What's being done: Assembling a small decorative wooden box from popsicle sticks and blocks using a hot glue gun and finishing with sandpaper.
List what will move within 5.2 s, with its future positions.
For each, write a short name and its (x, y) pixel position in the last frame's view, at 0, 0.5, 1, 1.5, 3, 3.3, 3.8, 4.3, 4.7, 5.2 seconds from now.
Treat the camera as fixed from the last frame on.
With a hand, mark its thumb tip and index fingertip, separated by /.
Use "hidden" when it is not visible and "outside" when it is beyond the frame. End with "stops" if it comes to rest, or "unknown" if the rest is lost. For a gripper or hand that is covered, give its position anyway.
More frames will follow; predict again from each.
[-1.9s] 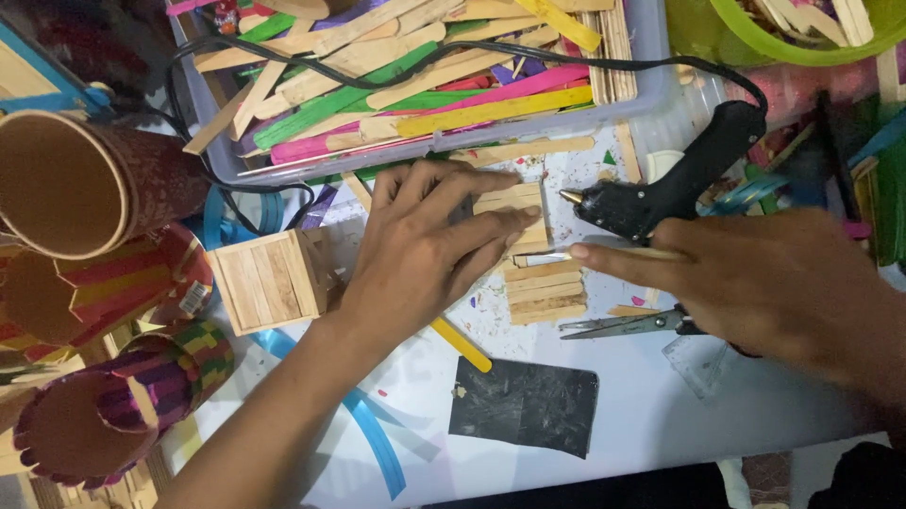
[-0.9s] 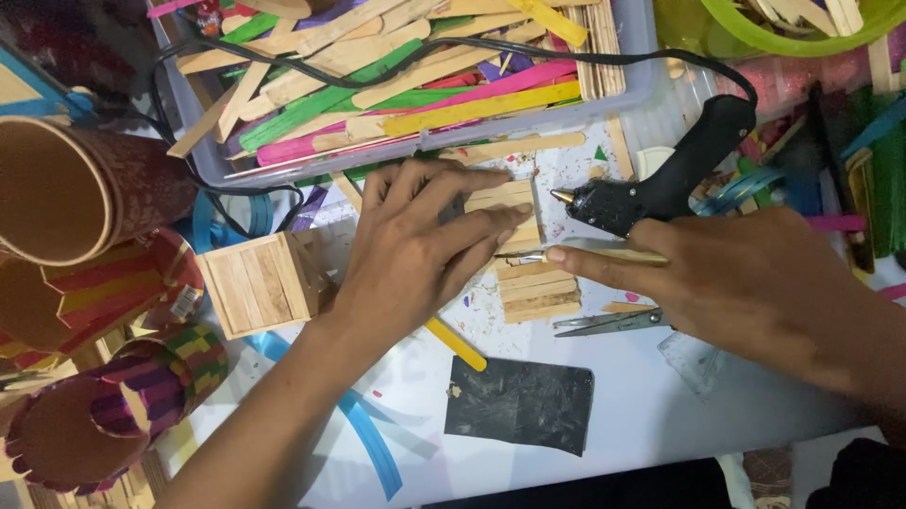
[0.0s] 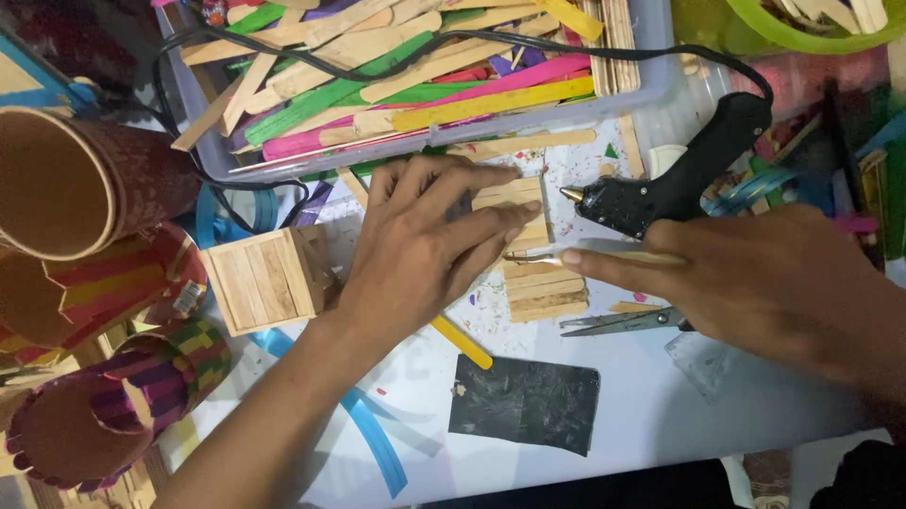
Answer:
yellow craft knife: (597, 257) (598, 254) (622, 253) (599, 328) (801, 418) stops
shallow wooden box lid: (515, 215) (516, 216) (514, 214) (517, 212) (577, 290) (579, 312) (588, 325) (573, 362) (633, 399) (642, 407)
flat popsicle stick panel: (545, 288) (545, 288) (545, 288) (545, 288) (849, 213) (770, 220) (790, 245) outside (730, 370) (730, 370)
left hand: (517, 225)/(533, 213) (516, 226)/(533, 214) (515, 227)/(531, 216) (514, 253)/(515, 217) (602, 327)/(582, 235) (590, 369)/(575, 288) (629, 376)/(511, 321) (582, 368)/(526, 324) (623, 405)/(569, 363) (632, 400)/(602, 364)
right hand: (689, 263)/(584, 255) (696, 252)/(577, 249) (738, 310)/(613, 254) (671, 340)/(609, 305) (730, 313)/(694, 212) (718, 330)/(692, 245) (768, 279)/(770, 235) (899, 261)/(827, 211) (727, 474)/(734, 328) (752, 435)/(713, 380)

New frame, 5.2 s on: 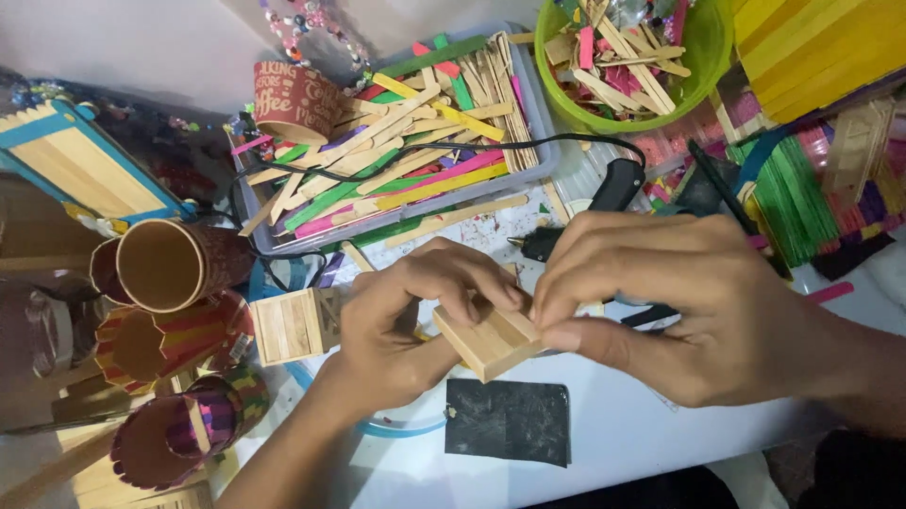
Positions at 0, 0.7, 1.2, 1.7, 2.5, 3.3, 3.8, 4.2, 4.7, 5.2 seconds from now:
shallow wooden box lid: (490, 336) (503, 312) (443, 296) (439, 300) hidden hidden hidden (475, 354) hidden hidden
black sandpaper with green backing: (507, 420) (507, 420) (507, 420) (501, 430) (482, 319) (483, 372) (495, 351) (586, 239) (501, 303) (492, 356)
left hand: (479, 330)/(469, 317) (511, 327)/(501, 273) (475, 308)/(456, 258) (465, 307)/(446, 275) (449, 283)/(489, 253) (486, 293)/(518, 259) (490, 346)/(492, 319) (462, 303)/(493, 324) (491, 321)/(517, 279) (477, 300)/(515, 275)
right hand: (547, 343)/(533, 320) (544, 283)/(536, 284) (537, 381)/(527, 341) (511, 400)/(496, 389) (514, 342)/(473, 338) (515, 371)/(479, 350) (520, 390)/(480, 387) (586, 302)/(582, 190) (522, 330)/(491, 339) (518, 366)/(473, 360)

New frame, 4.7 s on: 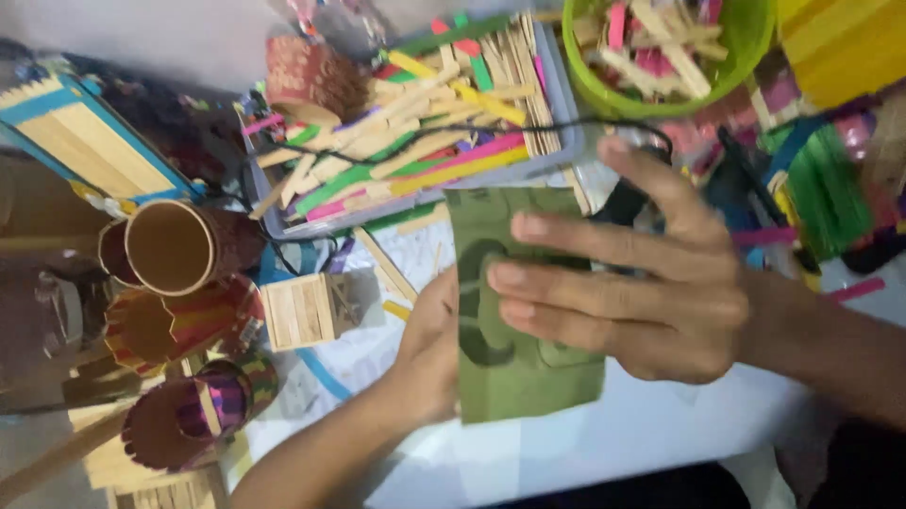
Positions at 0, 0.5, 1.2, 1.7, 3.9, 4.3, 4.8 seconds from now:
shallow wooden box lid: hidden hidden (473, 320) (500, 296) (483, 297) (479, 313) (496, 332)
black sandpaper with green backing: (524, 304) (517, 359) (555, 242) (575, 221) (556, 282) (564, 258) (576, 242)
left hand: (513, 322)/(539, 280) (500, 300)/(537, 275) (475, 243)/(510, 253) (511, 190)/(521, 231) (502, 238)/(511, 268) (494, 236)/(498, 272) (501, 230)/(500, 268)
right hand: (544, 332)/(515, 342) (542, 371)/(497, 362) (574, 249)/(540, 204) (530, 304)/(523, 282) (582, 346)/(542, 331) (583, 328)/(521, 301) (583, 327)/(529, 321)

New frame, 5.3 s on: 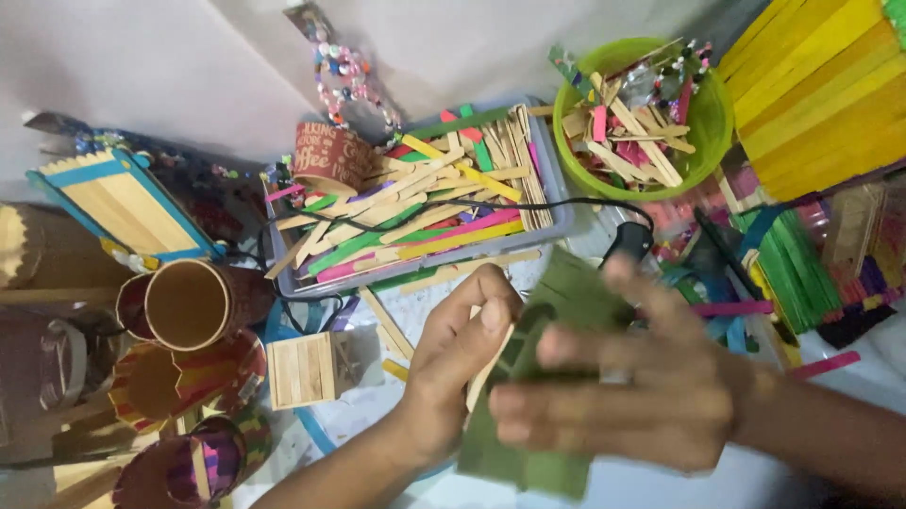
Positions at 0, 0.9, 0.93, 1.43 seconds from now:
black sandpaper with green backing: (545, 370) (556, 311) (541, 353) (541, 332)
left hand: (498, 298)/(499, 332) (492, 281)/(493, 316) (494, 283)/(491, 315) (488, 269)/(490, 310)
right hand: (567, 385)/(516, 390) (584, 377)/(516, 349) (585, 410)/(507, 383) (577, 385)/(511, 347)

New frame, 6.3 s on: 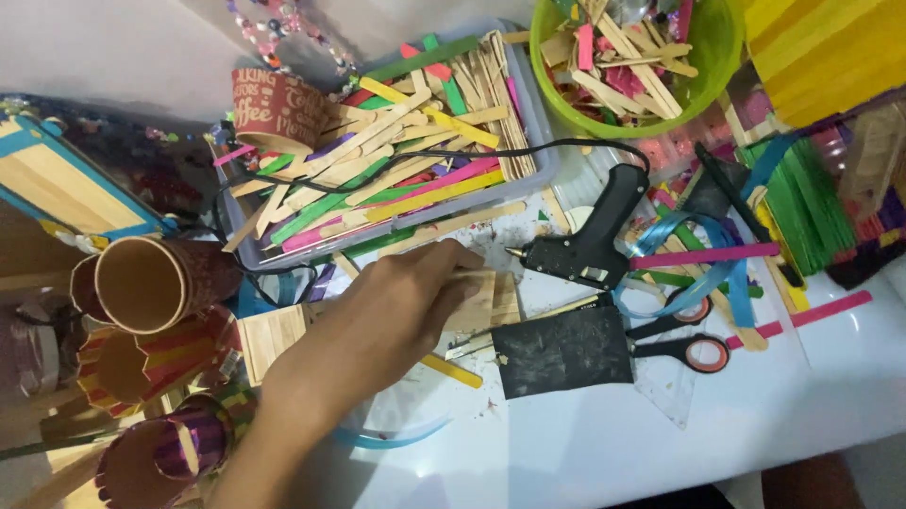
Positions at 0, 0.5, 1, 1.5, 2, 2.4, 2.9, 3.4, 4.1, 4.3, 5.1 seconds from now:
yellow craft knife: (535, 320) (535, 320) (535, 320) (535, 320) (535, 320) (535, 320) (535, 320) (535, 320) (539, 373) (547, 370) (592, 293)
shallow wooden box lid: (467, 300) (475, 296) (450, 276) (443, 276) (464, 289) (465, 289) (461, 285) (458, 280) (460, 283) (461, 285) (467, 289)
flat popsicle stick panel: (505, 298) (505, 298) (505, 298) (501, 342) (503, 375) (495, 400) stops
black sandpaper with green backing: (562, 351) (562, 351) (562, 351) (564, 383) (566, 417) (563, 419) (563, 419) (565, 408) (560, 427) (555, 422) (567, 404)
left hand: (474, 288)/(472, 275) (483, 321)/(487, 261) (444, 312)/(446, 231) (415, 305)/(427, 241) (462, 329)/(455, 261) (454, 319)/(459, 262) (444, 309)/(454, 261) (441, 304)/(449, 253) (453, 310)/(455, 257) (457, 314)/(455, 262) (454, 317)/(463, 266)

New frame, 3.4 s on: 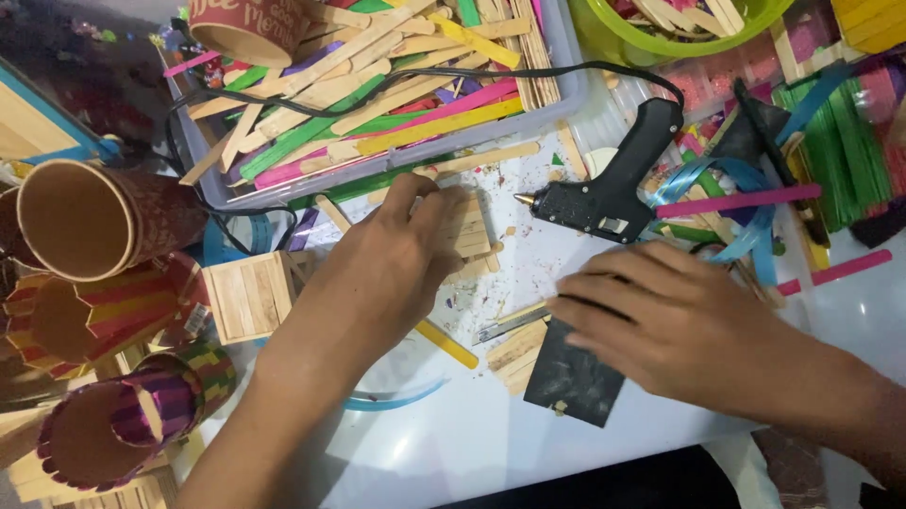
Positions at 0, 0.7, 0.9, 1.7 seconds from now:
yellow craft knife: (531, 312) (548, 331) (561, 328) (618, 244)
black sandpaper with green backing: (580, 368) (570, 387) (570, 382) (584, 363)
left hand: (444, 254)/(455, 197) (458, 261)/(462, 202) (462, 266)/(461, 207) (460, 269)/(473, 210)
right hand: (574, 335)/(554, 304) (577, 324)/(569, 321) (575, 323)/(577, 318) (640, 279)/(615, 229)

